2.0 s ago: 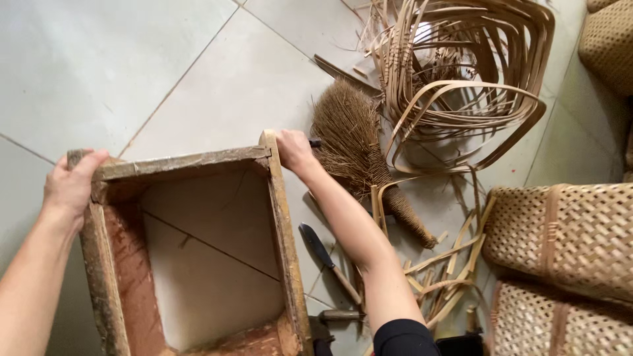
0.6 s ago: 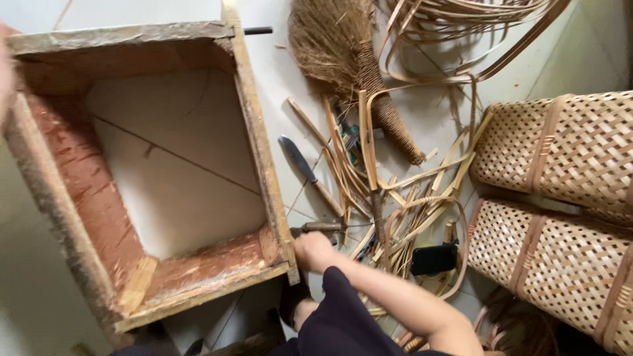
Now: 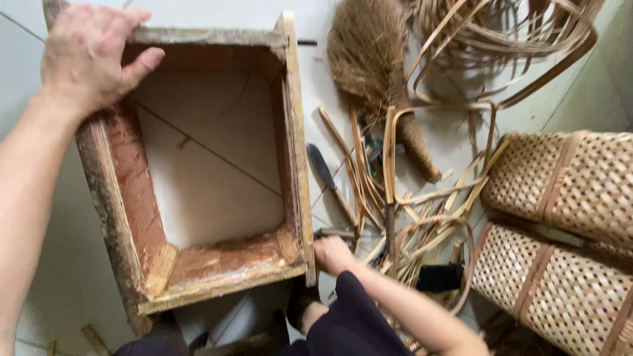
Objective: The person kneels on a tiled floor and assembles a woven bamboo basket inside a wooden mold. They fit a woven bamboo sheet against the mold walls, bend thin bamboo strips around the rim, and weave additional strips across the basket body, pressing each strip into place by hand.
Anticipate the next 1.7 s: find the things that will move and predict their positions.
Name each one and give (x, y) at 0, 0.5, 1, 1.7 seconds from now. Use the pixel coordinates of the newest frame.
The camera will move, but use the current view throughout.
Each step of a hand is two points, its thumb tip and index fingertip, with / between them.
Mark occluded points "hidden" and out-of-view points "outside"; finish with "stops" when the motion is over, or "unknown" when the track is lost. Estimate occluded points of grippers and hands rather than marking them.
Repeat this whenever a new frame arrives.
rectangular wooden mold: (193, 163) (193, 164) (206, 163) (218, 166)
left hand: (153, 57)/(134, 22) (132, 204)/(59, 152) (162, 315)/(155, 299) (140, 168)/(79, 91)

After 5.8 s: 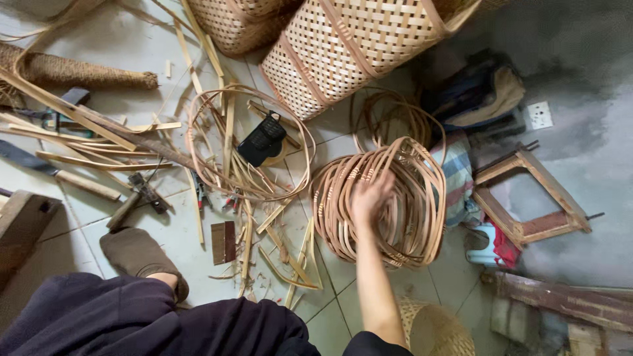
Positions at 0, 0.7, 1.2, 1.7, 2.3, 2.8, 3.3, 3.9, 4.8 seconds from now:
rectangular wooden mold: (18, 237) outside outside outside outside outside stops
bamboo rim hoop: (398, 203) (467, 164) (225, 116) (185, 95) outside outside outside outside outside
right hand: (361, 185)/(381, 173) (411, 176)/(413, 171) (242, 183)/(224, 175) (205, 173)/(189, 163) outside outside outside outside (20, 195)/outside

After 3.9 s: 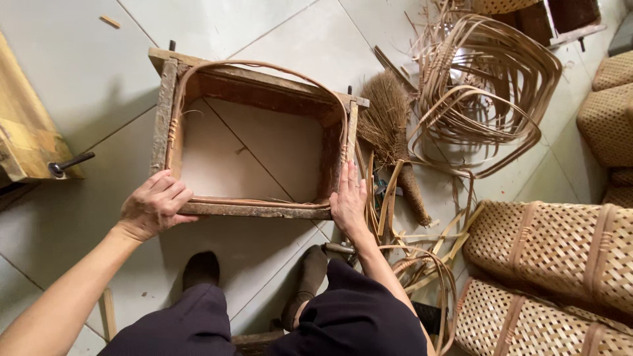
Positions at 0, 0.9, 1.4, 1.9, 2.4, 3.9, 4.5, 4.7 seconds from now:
bamboo rim hoop: (259, 134) (259, 137) (264, 135) (259, 154) (253, 160) (253, 166) (250, 176) (248, 177)
left hand: (193, 220)/(186, 193) (194, 222)/(185, 196) (201, 218)/(195, 195) (200, 243)/(190, 219) (196, 250)/(185, 226) (185, 105)/(182, 103) (263, 128)/(256, 122) (262, 130)/(254, 125)
right hand: (335, 195)/(348, 165) (330, 217)/(327, 204) (330, 222)/(329, 206) (334, 225)/(339, 219) (334, 254)/(325, 227) (269, 126)/(257, 113) (336, 154)/(352, 120) (346, 156)/(354, 126)

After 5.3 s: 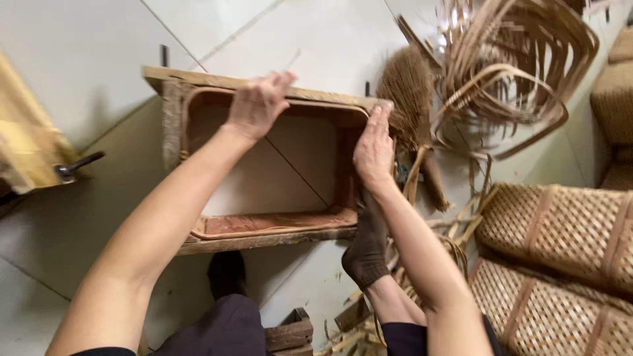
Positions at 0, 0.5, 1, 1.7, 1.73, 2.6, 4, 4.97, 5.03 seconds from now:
bamboo rim hoop: (272, 163) (278, 158) (273, 158) (265, 166) (265, 166) (253, 171) (243, 180) (270, 172) (270, 170)
left hand: (284, 104)/(290, 80) (210, 250)/(205, 223) (202, 242)/(196, 228) (189, 250)/(188, 231) (188, 250)/(188, 231) (287, 248)/(280, 240) (278, 257)/(274, 248) (293, 104)/(299, 102) (293, 104)/(296, 103)
right hand: (367, 138)/(382, 103) (426, 229)/(420, 206) (355, 225)/(347, 214) (347, 228)/(351, 227) (347, 227)/(351, 227) (349, 235)/(347, 232) (347, 240)/(348, 235) (360, 120)/(357, 102) (361, 119)/(357, 102)

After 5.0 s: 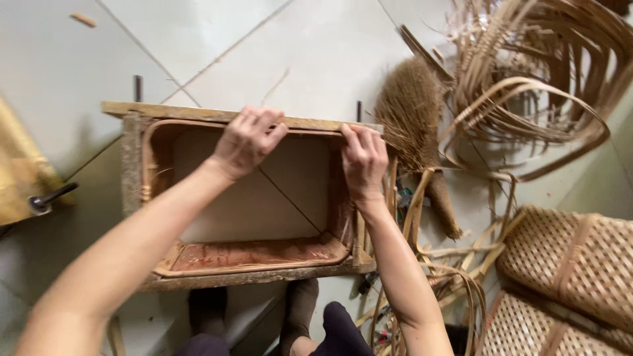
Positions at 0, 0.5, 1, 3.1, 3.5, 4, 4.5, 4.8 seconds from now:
rectangular wooden mold: (247, 198) (247, 198) (247, 198) (256, 211) (243, 189) stops
bamboo rim hoop: (249, 198) (261, 186) (258, 186) hidden hidden hidden hidden hidden
bamboo rim hoop: hidden hidden hidden (436, 334) (351, 222) (360, 214) (290, 168) (270, 172)
left hand: (276, 127)/(279, 125) (278, 122)/(280, 113) (120, 159)/(100, 135) (193, 257)/(198, 229) (262, 242)/(266, 216) (197, 237)/(185, 186) (190, 239)/(193, 220) (192, 239)/(188, 220)
right hand: (353, 141)/(346, 123) (353, 134)/(346, 119) (371, 164)/(372, 156) (374, 329)/(377, 328) (330, 286)/(326, 280) (482, 239)/(472, 225) (279, 251)/(278, 248) (265, 258)/(261, 253)

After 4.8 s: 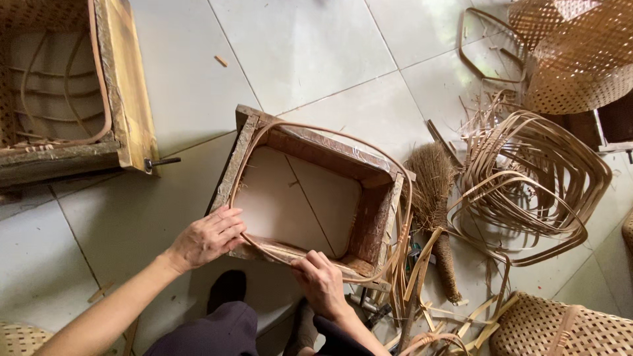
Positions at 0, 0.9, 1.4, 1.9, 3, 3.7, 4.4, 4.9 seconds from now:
bamboo rim hoop: (319, 202) (312, 193) (310, 195) (310, 199) (312, 200) (311, 204) (310, 208) (306, 210)
left hand: (242, 240)/(244, 223) (226, 257)/(234, 238) (227, 261)/(235, 239) (228, 266)/(237, 245) (239, 271)/(240, 244) (247, 274)/(238, 249) (262, 153)/(242, 149) (339, 173)/(338, 169)
right hand: (296, 272)/(295, 266) (364, 251)/(393, 228) (365, 266)/(372, 253) (371, 293)/(366, 277) (373, 297)/(369, 282) (347, 169)/(342, 157) (346, 187)/(335, 169) (344, 186)/(346, 166)

